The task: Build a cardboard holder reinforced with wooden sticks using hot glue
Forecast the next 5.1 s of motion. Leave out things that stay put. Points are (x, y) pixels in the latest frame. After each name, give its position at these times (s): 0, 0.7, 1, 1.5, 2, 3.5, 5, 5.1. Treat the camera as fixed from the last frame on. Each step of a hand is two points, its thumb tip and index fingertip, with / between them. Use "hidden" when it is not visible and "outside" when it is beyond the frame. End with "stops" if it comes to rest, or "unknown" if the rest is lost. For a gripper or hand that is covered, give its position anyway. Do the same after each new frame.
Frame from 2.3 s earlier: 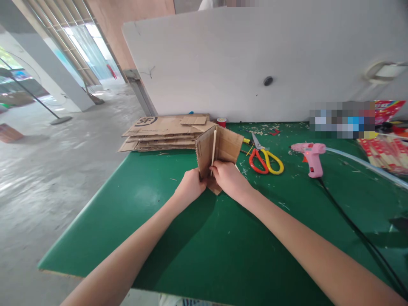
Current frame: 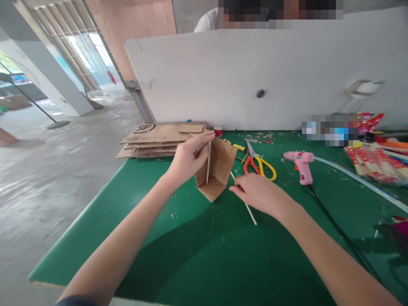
folded cardboard holder with attached stick: (215, 167) (216, 165) (210, 155) (217, 157) (220, 164) (220, 162) (223, 164) (223, 165)
thin wooden stick: (244, 199) (259, 166) (251, 162) (253, 139) (241, 156) (228, 160) (238, 158) (238, 159)
left hand: (207, 147)/(216, 137) (203, 146)/(212, 137) (196, 137)/(204, 127) (204, 137)/(212, 129) (210, 142)/(220, 135) (212, 146)/(220, 133) (209, 153)/(224, 140) (211, 151)/(225, 139)
right hand: (230, 188)/(238, 196) (258, 153)/(261, 163) (244, 154)/(242, 165) (237, 138)/(237, 155) (246, 134)/(244, 159) (227, 163)/(221, 153) (244, 142)/(237, 167) (244, 142)/(238, 167)

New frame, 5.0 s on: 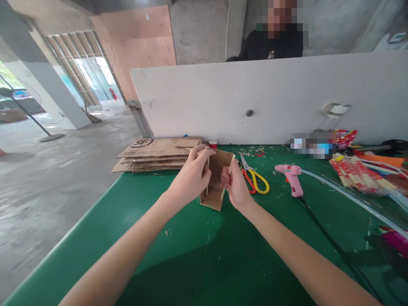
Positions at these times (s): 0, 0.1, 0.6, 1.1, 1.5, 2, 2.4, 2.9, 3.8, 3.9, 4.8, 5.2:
thin wooden stick: (230, 173) (230, 173) (228, 176) (226, 177) (226, 181) (230, 176) (233, 171) (253, 197) (261, 200) stops
scissors with red and yellow handles: (251, 175) (251, 175) (251, 175) (251, 175) (251, 175) (251, 175) (251, 175) (251, 175) (245, 175) (246, 175) (250, 166) (259, 164)
left hand: (204, 167)/(217, 155) (205, 166)/(217, 155) (207, 166)/(220, 155) (207, 166)/(221, 155) (207, 167)/(220, 156) (220, 172)/(231, 162) (208, 166)/(205, 139) (213, 169)/(206, 143) (218, 175)/(211, 145) (218, 176)/(211, 145) (207, 167)/(201, 136) (201, 160)/(199, 139)
right hand: (234, 158)/(230, 181) (235, 158)/(231, 181) (234, 159)/(230, 181) (230, 163)/(227, 182) (231, 165)/(227, 183) (223, 169)/(219, 186) (240, 157)/(232, 181) (252, 200)/(254, 205) (266, 186)/(254, 186) (265, 182)/(254, 183) (256, 167)/(258, 165) (268, 157)/(281, 158)

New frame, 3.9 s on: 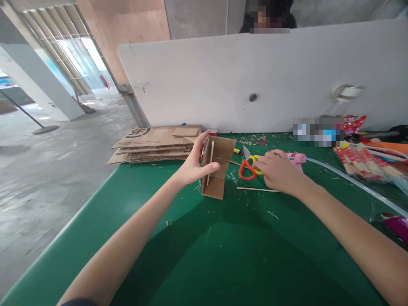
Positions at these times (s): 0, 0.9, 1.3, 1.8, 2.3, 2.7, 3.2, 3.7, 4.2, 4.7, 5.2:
scissors with red and yellow handles: (249, 163) (258, 152) (270, 150) (250, 152) (249, 151) (250, 146) (252, 145) (243, 154) stops
left hand: (219, 165)/(211, 132) (207, 156)/(199, 120) (200, 146)/(197, 120) (234, 135)/(232, 143) (212, 105)/(221, 123) (217, 117)/(222, 134) (239, 144)/(234, 152) (210, 141)/(214, 123) (211, 137)/(221, 137) (211, 145)/(221, 145) (211, 147)/(221, 145)
right hand: (268, 171)/(256, 172) (261, 154)/(263, 153) (277, 142)/(292, 144) (257, 139)/(286, 144) unknown

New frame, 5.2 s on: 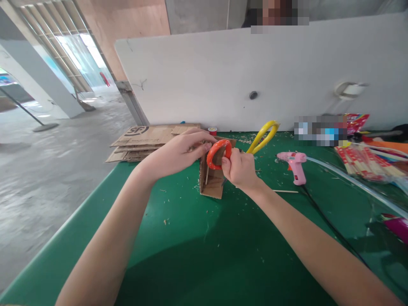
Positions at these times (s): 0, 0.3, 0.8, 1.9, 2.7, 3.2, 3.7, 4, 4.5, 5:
scissors with red and yellow handles: (241, 156) (241, 155) (241, 155) (243, 154) (232, 162) (235, 160) (231, 164) stops
right hand: (223, 157)/(224, 158) (223, 156)/(225, 157) (223, 156)/(224, 157) (225, 154)/(224, 156) (211, 164)/(215, 166) (215, 165)/(218, 163) (210, 169)/(215, 167) stops

